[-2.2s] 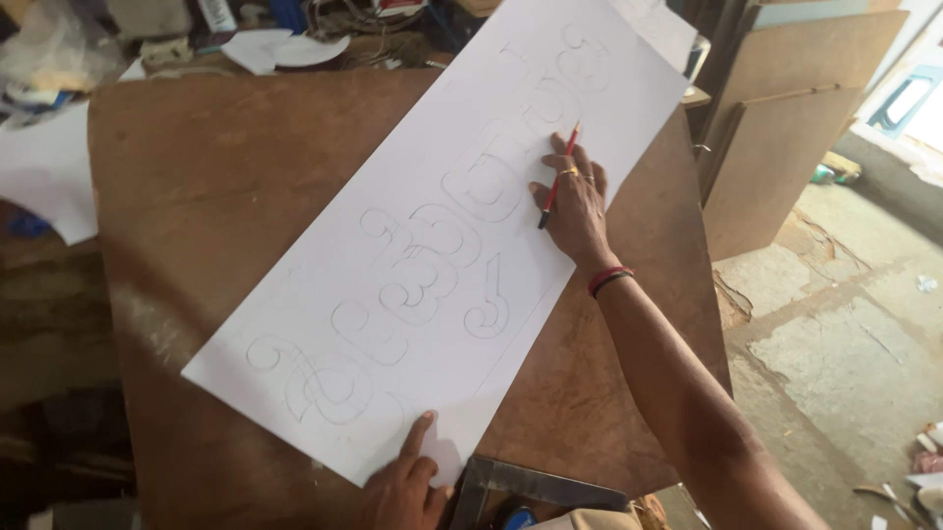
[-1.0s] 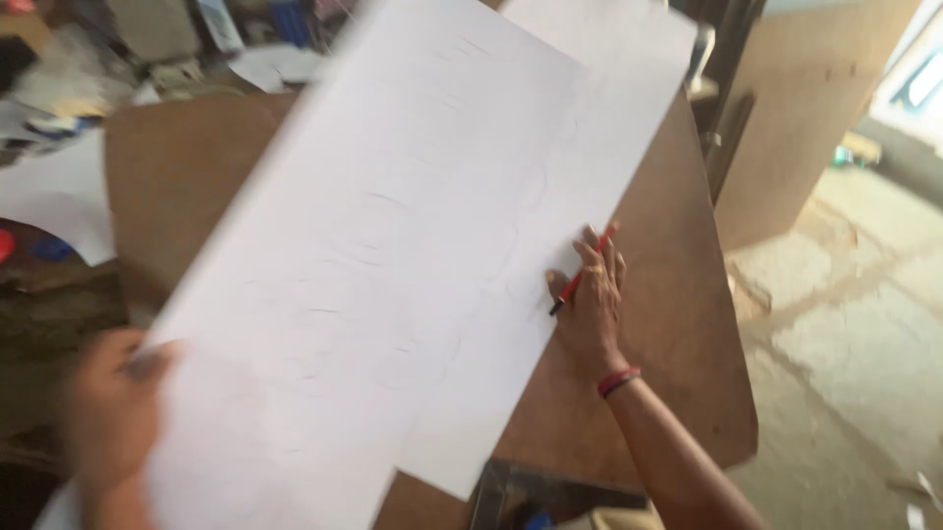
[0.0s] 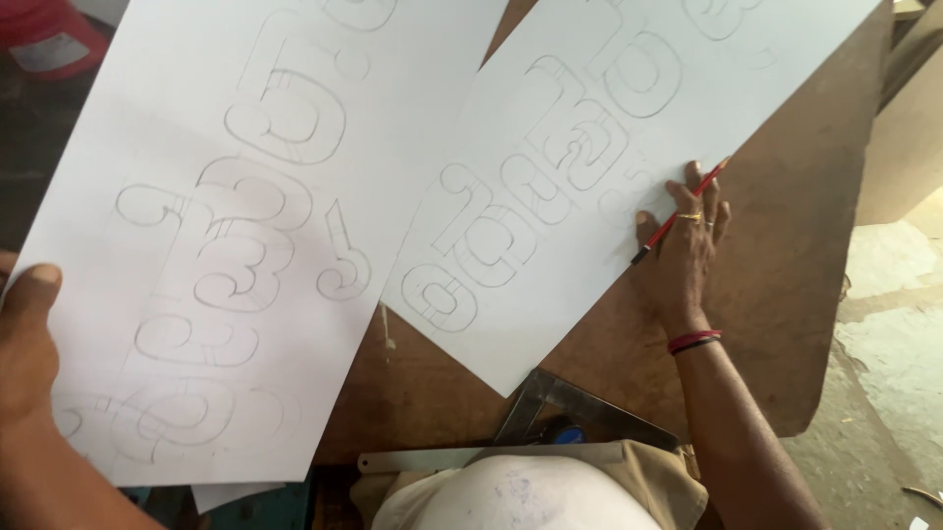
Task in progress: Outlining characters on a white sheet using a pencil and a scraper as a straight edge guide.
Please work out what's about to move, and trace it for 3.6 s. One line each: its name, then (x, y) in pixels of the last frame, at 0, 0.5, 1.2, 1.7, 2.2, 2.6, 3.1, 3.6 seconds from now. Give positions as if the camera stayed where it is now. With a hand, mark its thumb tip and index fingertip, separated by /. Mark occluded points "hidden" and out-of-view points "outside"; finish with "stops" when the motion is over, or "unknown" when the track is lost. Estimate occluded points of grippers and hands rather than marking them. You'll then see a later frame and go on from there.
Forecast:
white sheet with ornate outlined letters: (258, 191) (338, 154) (498, 170) (551, 168) (570, 169) (464, 216) stops
red pencil: (678, 213) (695, 232) (683, 271) (628, 259) (600, 254) (528, 275) (215, 422) (182, 455)
left hand: (49, 260)/(36, 272) (129, 244)/(96, 248) (326, 195)/(304, 186) (371, 190)/(351, 184) (595, 309)/(579, 278) (529, 306)/(526, 289) (235, 465)/(226, 465) (274, 392)/(259, 383)
right hand: (642, 214)/(669, 185) (651, 232)/(678, 204) (623, 273)/(659, 239) (587, 276)/(620, 232) (572, 286)/(583, 235) (558, 295)/(568, 233) (573, 273)/(588, 219) (572, 276)/(590, 216)

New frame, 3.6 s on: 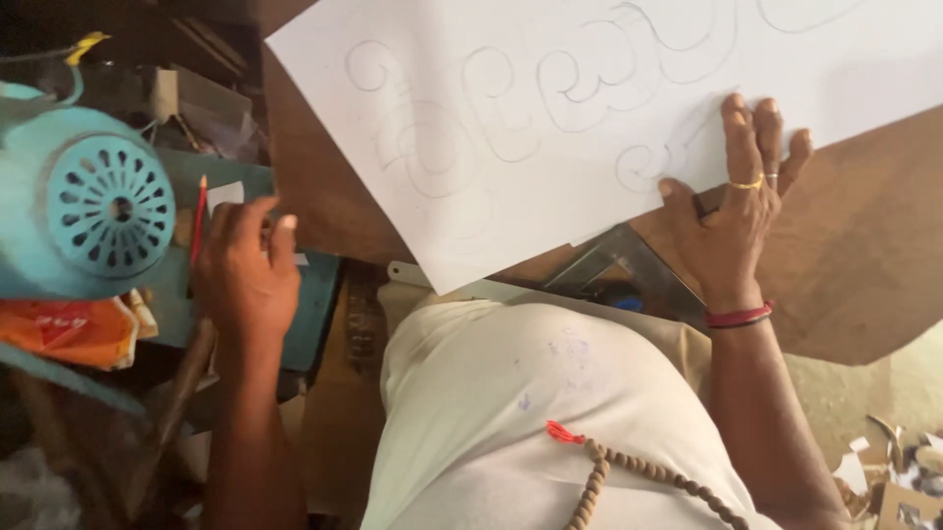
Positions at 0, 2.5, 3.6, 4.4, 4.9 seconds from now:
dark metal try square: (634, 253) (217, 284) (235, 313) stops
steel ruler: (501, 291) (501, 291) (501, 291) (654, 332) (610, 294)
blue and black tape measure: (623, 302) (623, 302) hidden (627, 325) (598, 281)
left hand: (290, 220)/(274, 206) (216, 303)/(221, 305) (616, 326)/(629, 312) (632, 315)/(671, 289) (602, 294)/(628, 246)
right hand: (665, 180)/(729, 108) (692, 179)/(708, 143) (666, 193)/(686, 154) (707, 199)/(699, 198) (671, 204)/(700, 152)

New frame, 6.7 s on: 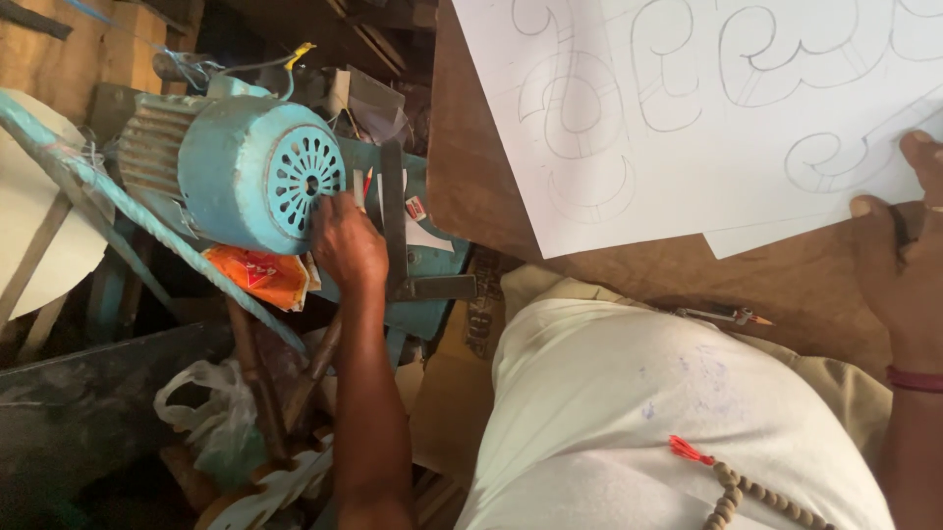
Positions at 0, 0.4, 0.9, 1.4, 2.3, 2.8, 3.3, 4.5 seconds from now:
steel ruler: (359, 199) (402, 243) stops
metal compass with pencil stub: (722, 315) (722, 315) (722, 315) (722, 334) outside outside hidden hidden
left hand: (361, 213)/(353, 205) (327, 190)/(318, 180) (641, 309)/(650, 308) (665, 331)/(656, 332) outside outside outside outside
right hand: (869, 200)/(916, 144) (846, 209)/(885, 164) (820, 217)/(860, 171) (834, 220)/(873, 174) (832, 224)/(870, 171) (847, 264)/(886, 213) (812, 265)/(854, 216) (791, 277)/(833, 228)

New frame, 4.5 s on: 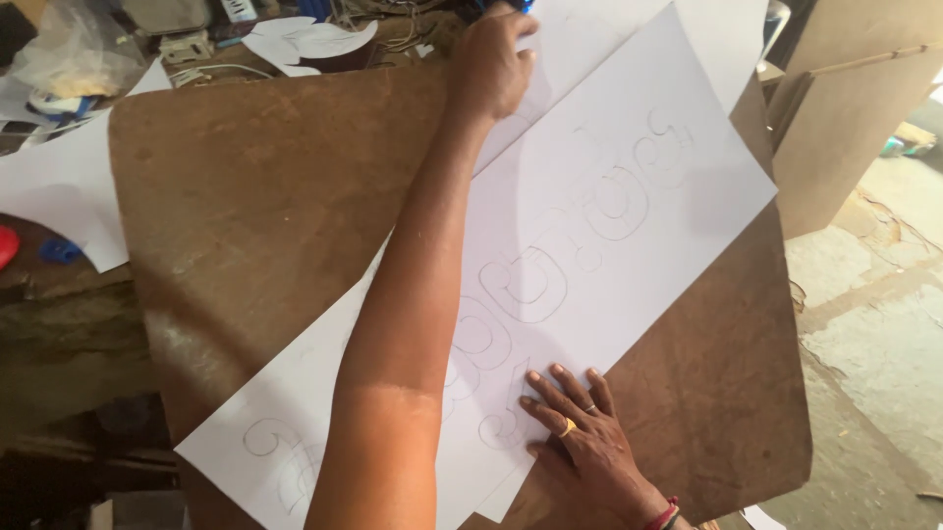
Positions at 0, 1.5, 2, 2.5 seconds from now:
white sheet with blocky outlined letters: (589, 52) hidden hidden (58, 134)
right hand: (534, 444)/(525, 401) (604, 372)/(580, 363) (592, 399)/(575, 365) (613, 412)/(592, 386)

